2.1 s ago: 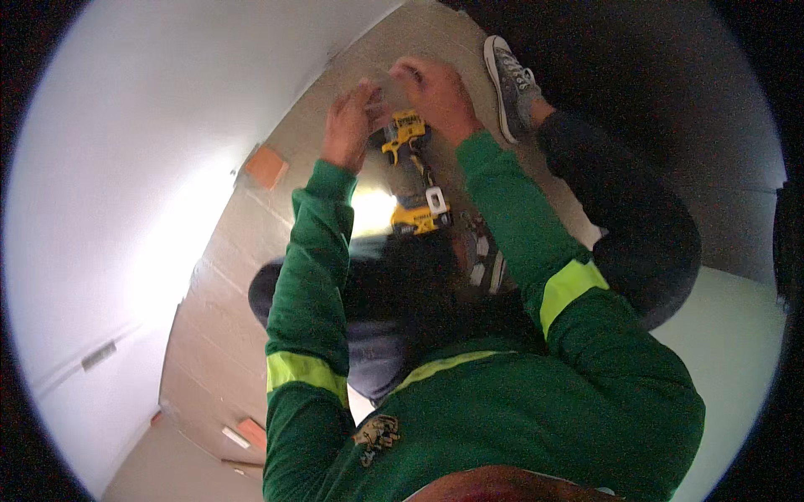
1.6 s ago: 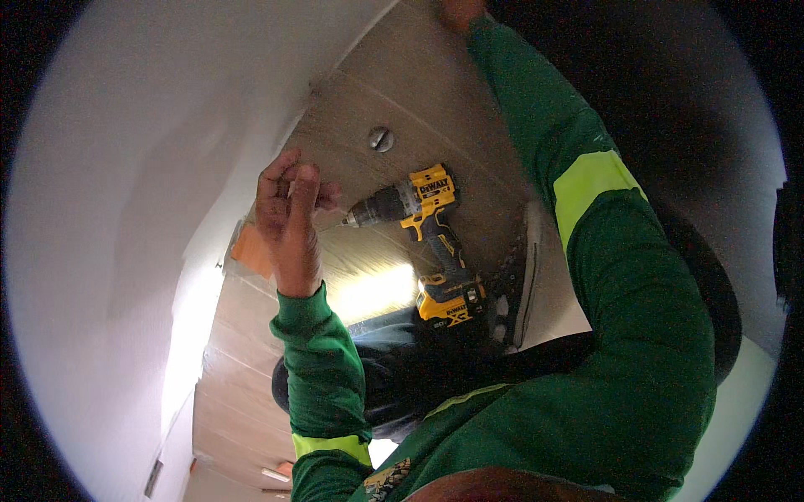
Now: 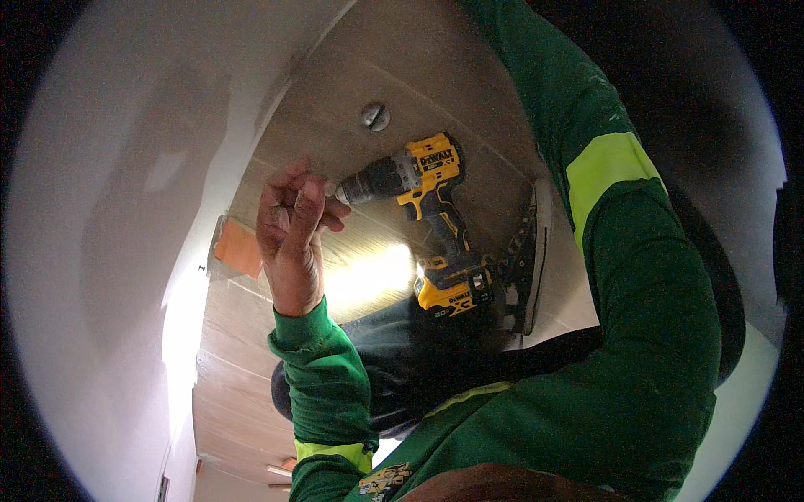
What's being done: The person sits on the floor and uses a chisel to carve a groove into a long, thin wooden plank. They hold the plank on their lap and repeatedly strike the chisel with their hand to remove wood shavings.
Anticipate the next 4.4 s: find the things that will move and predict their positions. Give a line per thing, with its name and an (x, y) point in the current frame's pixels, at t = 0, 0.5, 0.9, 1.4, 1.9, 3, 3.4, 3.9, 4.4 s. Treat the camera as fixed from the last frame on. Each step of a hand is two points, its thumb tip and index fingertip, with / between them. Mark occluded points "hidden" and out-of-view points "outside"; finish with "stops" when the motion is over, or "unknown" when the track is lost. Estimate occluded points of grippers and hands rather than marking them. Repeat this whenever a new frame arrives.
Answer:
yellow and black screwdriver: hidden hidden hidden hidden hidden (744, 235) outside outside outside
left hand: (311, 188)/(308, 162) (338, 187)/(327, 160) (376, 180)/(364, 150) (267, 443)/(254, 435) (372, 417)/(348, 424) (362, 420)/(341, 427) (272, 400)/(278, 416) stops

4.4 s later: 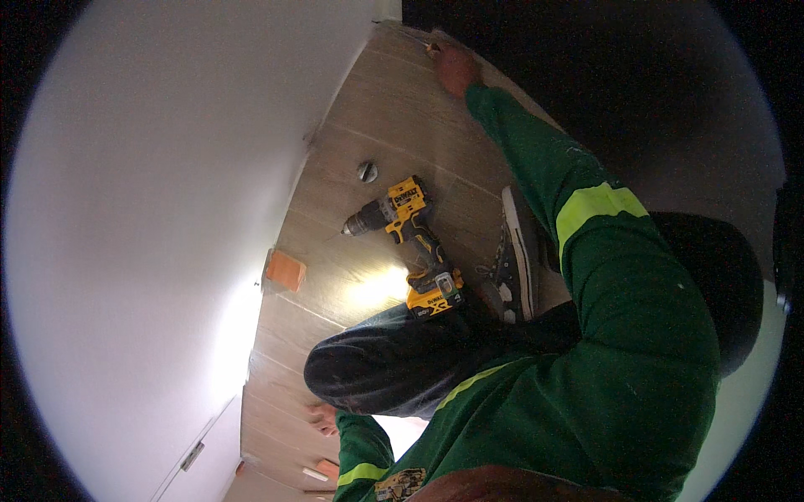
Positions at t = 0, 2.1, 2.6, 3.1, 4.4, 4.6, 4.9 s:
right hand: (426, 57)/(425, 42) (429, 48)/(429, 35) (429, 46)/(431, 38) (449, 38)/(440, 38) (459, 44)/(455, 53) (457, 46)/(455, 52) (450, 54)/(452, 37)

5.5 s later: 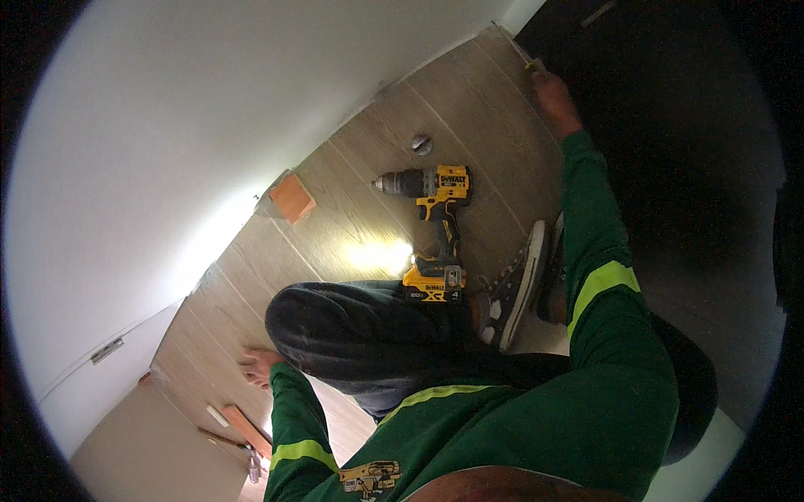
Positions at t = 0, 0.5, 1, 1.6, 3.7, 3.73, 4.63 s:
yellow and black screwdriver: (529, 61) (530, 60) (532, 63) (533, 57) (517, 74) (521, 75) (516, 63)
left hand: (242, 348)/(239, 368) (243, 347)/(239, 367) (241, 350)/(237, 369) (240, 348)/(237, 369) (495, 50)/(492, 40) (494, 48)/(491, 39) (482, 37)/(484, 30)
right hand: (531, 75)/(534, 69) (532, 66)/(533, 69) (527, 73)/(537, 67) (528, 66)/(535, 52) (530, 94)/(531, 90) (530, 94)/(531, 90) (526, 92)/(535, 75)

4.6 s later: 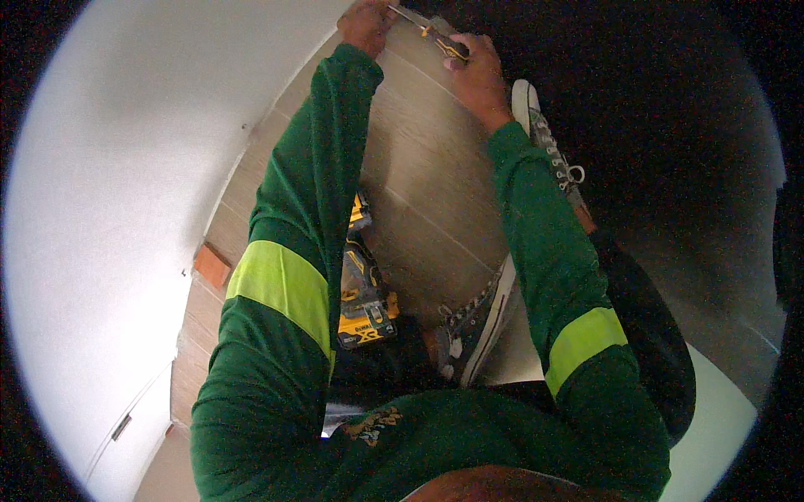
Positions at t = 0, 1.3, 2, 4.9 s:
left hand: (389, 12)/(389, 3) (407, 9)/(410, 9) outside unknown
right hand: (448, 60)/(454, 37) (456, 61)/(468, 59) (453, 61)/(476, 48) (470, 92)/(491, 78)

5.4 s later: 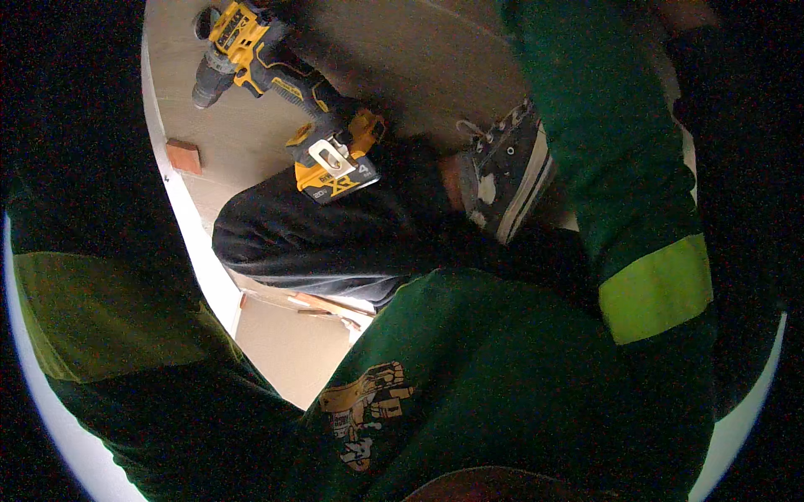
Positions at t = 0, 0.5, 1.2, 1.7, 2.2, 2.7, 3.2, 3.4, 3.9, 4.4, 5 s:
yellow and black screwdriver: hidden hidden (36, 274) (122, 384) (204, 284) (286, 257) (293, 239) (249, 274) (259, 200) (273, 228) (279, 285)

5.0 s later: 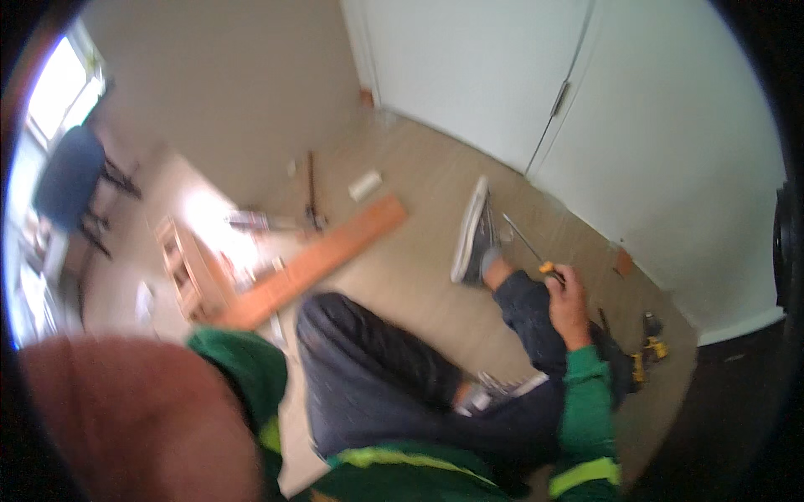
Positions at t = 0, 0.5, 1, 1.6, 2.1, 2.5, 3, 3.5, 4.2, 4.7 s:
yellow and black screwdriver: (544, 265) (476, 309) (486, 309) (490, 312) (483, 316) (432, 316) stops
long thin wooden plank: (308, 267) (308, 267) (238, 297) (286, 376) (335, 382) (335, 386) (274, 378) (294, 371) (314, 409) (299, 413)
wooden-handled chisel: (264, 270) (264, 270) (264, 270) (264, 270) (262, 274) (263, 264) (394, 337) (397, 336) (318, 345) (293, 338)
left hand: (163, 430)/(115, 401) (331, 271)/(310, 234) (356, 264)/(338, 228) (367, 357)/(365, 357) (263, 286)/(257, 265) (256, 281)/(259, 261) (332, 342)/(309, 315) (217, 382)/(222, 378) (190, 435)/(195, 432) (189, 434)/(192, 432)
right hand: (551, 280)/(555, 270) (481, 319)/(486, 308) (487, 323)/(496, 312) (491, 328)/(500, 319) (497, 321)/(501, 313) (513, 291)/(526, 266) (393, 353)/(401, 320) (401, 352)/(406, 333) (331, 365)/(341, 348) (315, 353)/(326, 336)

